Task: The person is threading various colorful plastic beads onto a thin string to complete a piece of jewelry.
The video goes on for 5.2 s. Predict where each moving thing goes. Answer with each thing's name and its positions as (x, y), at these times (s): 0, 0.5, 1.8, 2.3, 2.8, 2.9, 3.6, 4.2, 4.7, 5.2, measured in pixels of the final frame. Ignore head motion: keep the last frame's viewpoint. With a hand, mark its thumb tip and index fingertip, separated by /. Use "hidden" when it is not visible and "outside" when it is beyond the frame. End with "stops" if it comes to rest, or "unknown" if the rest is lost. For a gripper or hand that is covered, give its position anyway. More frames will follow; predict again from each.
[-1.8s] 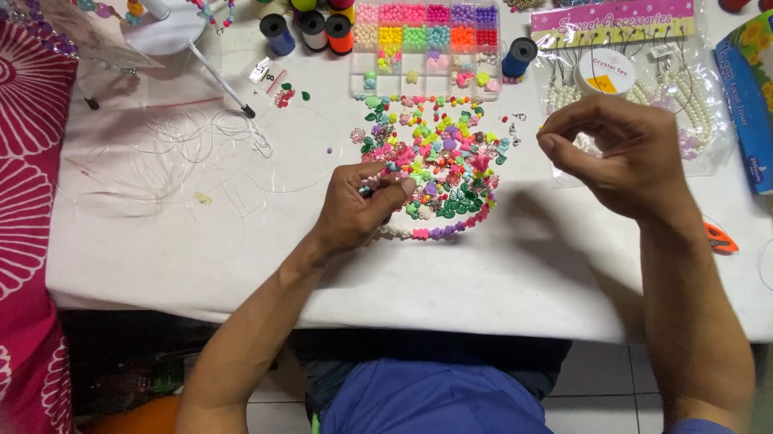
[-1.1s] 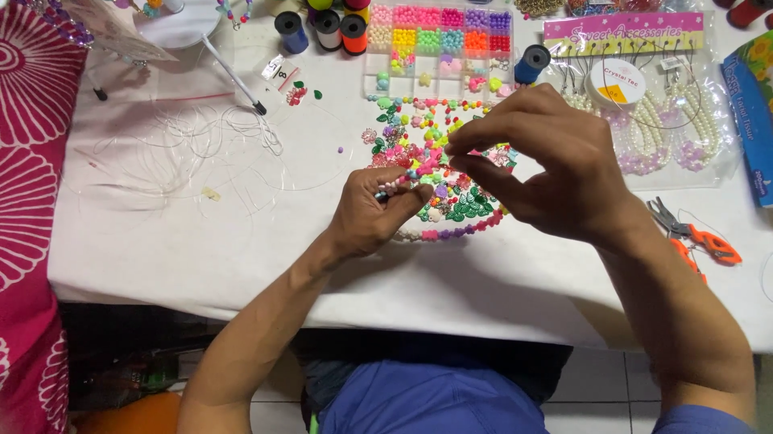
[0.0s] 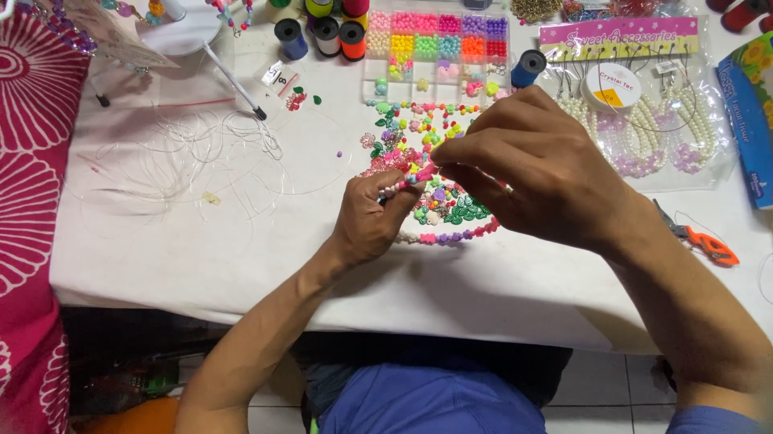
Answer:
colorful beaded string: (447, 239) (449, 237) (451, 237) (455, 239) (457, 235) (458, 227) (466, 225) (466, 217) (485, 212) (465, 200)
left hand: (420, 185)/(403, 211) (419, 185)/(408, 213) (421, 185)/(402, 213) (425, 186)/(407, 213) (422, 187)/(406, 203) (420, 187)/(411, 196) (465, 170)/(473, 138) (455, 159)/(454, 166) (453, 153)/(444, 88) (488, 200)/(475, 167)
right hand: (440, 161)/(441, 157) (440, 161)/(439, 157) (448, 164)/(441, 154) (514, 168)/(504, 156) (504, 185)/(501, 175) (507, 180)/(504, 173) (509, 184)/(503, 174) (511, 183)/(506, 173) (520, 189)/(516, 185) (470, 154)/(465, 150)

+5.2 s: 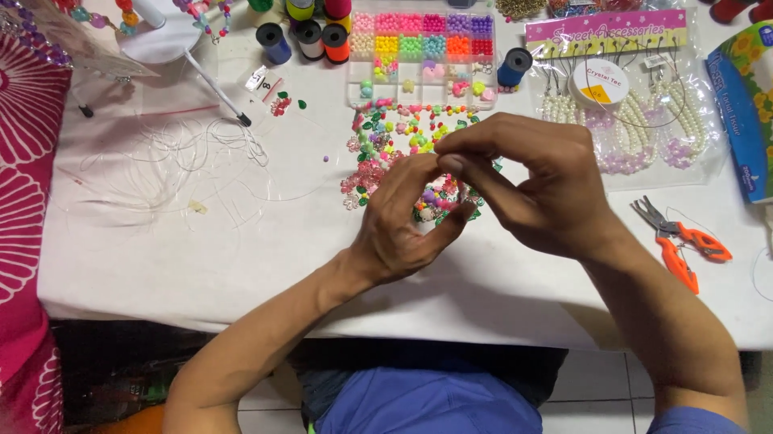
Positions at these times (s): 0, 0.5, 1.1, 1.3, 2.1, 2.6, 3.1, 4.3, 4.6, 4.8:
colorful beaded string: (444, 205) (392, 179) (397, 178) (404, 171) (409, 162) (401, 150) stops
left hand: (469, 203)/(455, 170) (452, 196)/(458, 188) (437, 201)/(423, 219) (434, 193)/(428, 218) (429, 197)/(420, 225) (425, 192)/(411, 221) (426, 195)/(414, 225) stops
right hand: (445, 159)/(441, 154) (427, 171)/(422, 163) (425, 172)/(420, 144) (496, 121)/(483, 103) (530, 86)/(527, 81) (423, 64)/(411, 50) (420, 45)/(416, 53) (413, 60)/(395, 54) (424, 51)/(406, 53) (412, 60)/(407, 57)

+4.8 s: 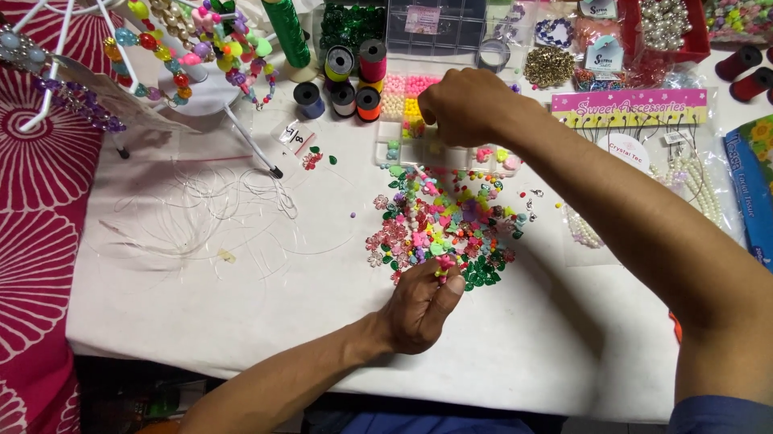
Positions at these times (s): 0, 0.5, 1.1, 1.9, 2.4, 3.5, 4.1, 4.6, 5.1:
right hand: (441, 126)/(436, 121) (434, 137)/(426, 112) (441, 116)/(421, 112) (431, 124)/(456, 137) (458, 115)/(456, 133) (431, 132)/(451, 132) (475, 202)/(470, 193) (490, 251)/(485, 238) (482, 255)/(474, 247)

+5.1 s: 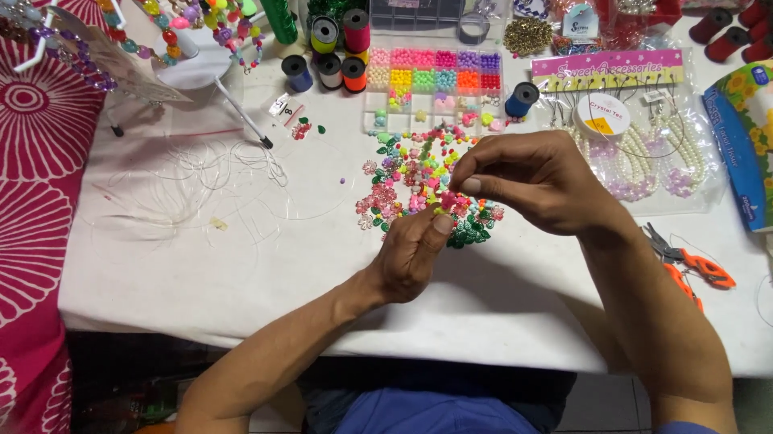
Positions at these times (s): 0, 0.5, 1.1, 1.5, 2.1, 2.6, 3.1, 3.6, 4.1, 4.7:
colorful beaded string: (432, 178) (434, 180) (436, 184) (436, 184) (437, 185) (444, 183) (449, 179) (411, 127) (359, 130) (340, 123)
left hand: (439, 215)/(441, 248) (440, 215)/(440, 247) (440, 215)/(437, 249) (439, 216)/(436, 250) (440, 214)/(435, 250) (438, 210)/(434, 246) (430, 213)/(418, 243) (364, 171)/(368, 209) (300, 144)/(306, 185) (294, 130)/(301, 172)
right hand: (463, 186)/(454, 178) (464, 188)/(453, 184) (463, 187)/(453, 186) (466, 189)/(455, 185) (460, 189)/(453, 184) (493, 174)/(476, 164) (520, 199)/(506, 190) outside (424, 413)/(390, 368) (412, 300)/(399, 230)

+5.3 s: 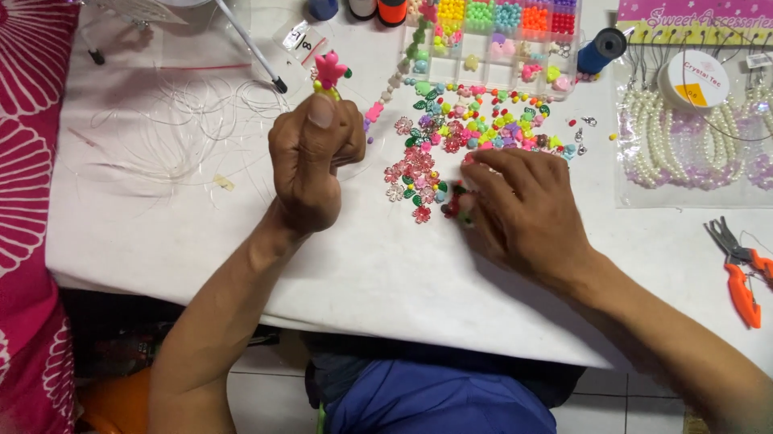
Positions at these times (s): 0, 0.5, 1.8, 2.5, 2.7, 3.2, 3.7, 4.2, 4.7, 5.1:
colorful beaded string: (389, 92) (398, 102) (530, 153) (525, 159) stops
left hand: (325, 108)/(324, 153) (342, 122)/(337, 167) (505, 170)/(473, 206) (504, 174)/(470, 210) (505, 175)/(471, 210) (505, 176)/(473, 210) (507, 175)/(471, 211) (504, 175)/(466, 211) stops
right hand: (467, 194)/(466, 170) (457, 193)/(453, 187) (577, 145)/(626, 112) (554, 128)/(580, 113) (559, 130)/(579, 115) (561, 128)/(578, 118) (557, 128)/(574, 120) (558, 123)/(559, 126) (547, 134)/(547, 125) (553, 139)/(553, 121)

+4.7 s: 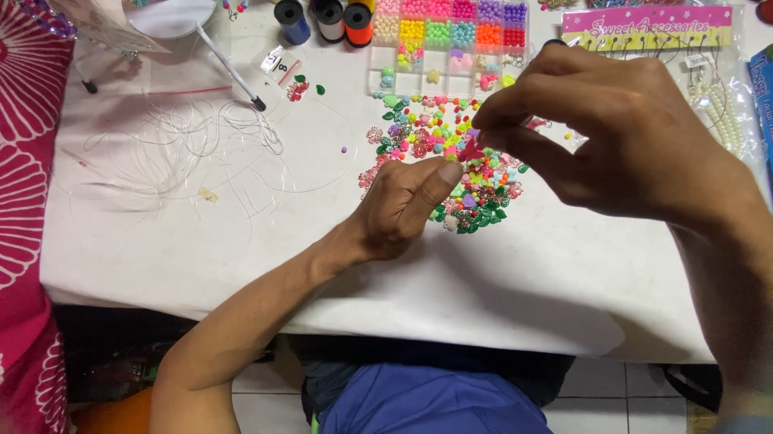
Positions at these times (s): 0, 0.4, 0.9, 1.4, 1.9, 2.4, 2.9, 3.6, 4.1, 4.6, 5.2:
colorful beaded string: (469, 157) (474, 158) (482, 170) (459, 187) (474, 186) (486, 175) (495, 169) (487, 167) (487, 166) (466, 187) (461, 167)
left hand: (451, 170)/(425, 206) (453, 169)/(424, 205) (443, 164)/(413, 202) (418, 133)/(431, 170) (457, 130)/(470, 102) (509, 123)/(514, 99) (507, 128)/(511, 126) (498, 123)/(499, 121) (499, 134)/(504, 126) (507, 85)/(506, 81) (442, 79)/(441, 77)
right hand: (483, 132)/(481, 123) (489, 136)/(485, 120) (592, 55)/(564, 35) (519, 131)/(508, 113) (517, 136)/(510, 104) (512, 142)/(508, 122) (520, 148)/(508, 131) (512, 157)/(482, 152) (525, 154)/(498, 160) (536, 111)/(508, 134) (575, 99)/(544, 123)

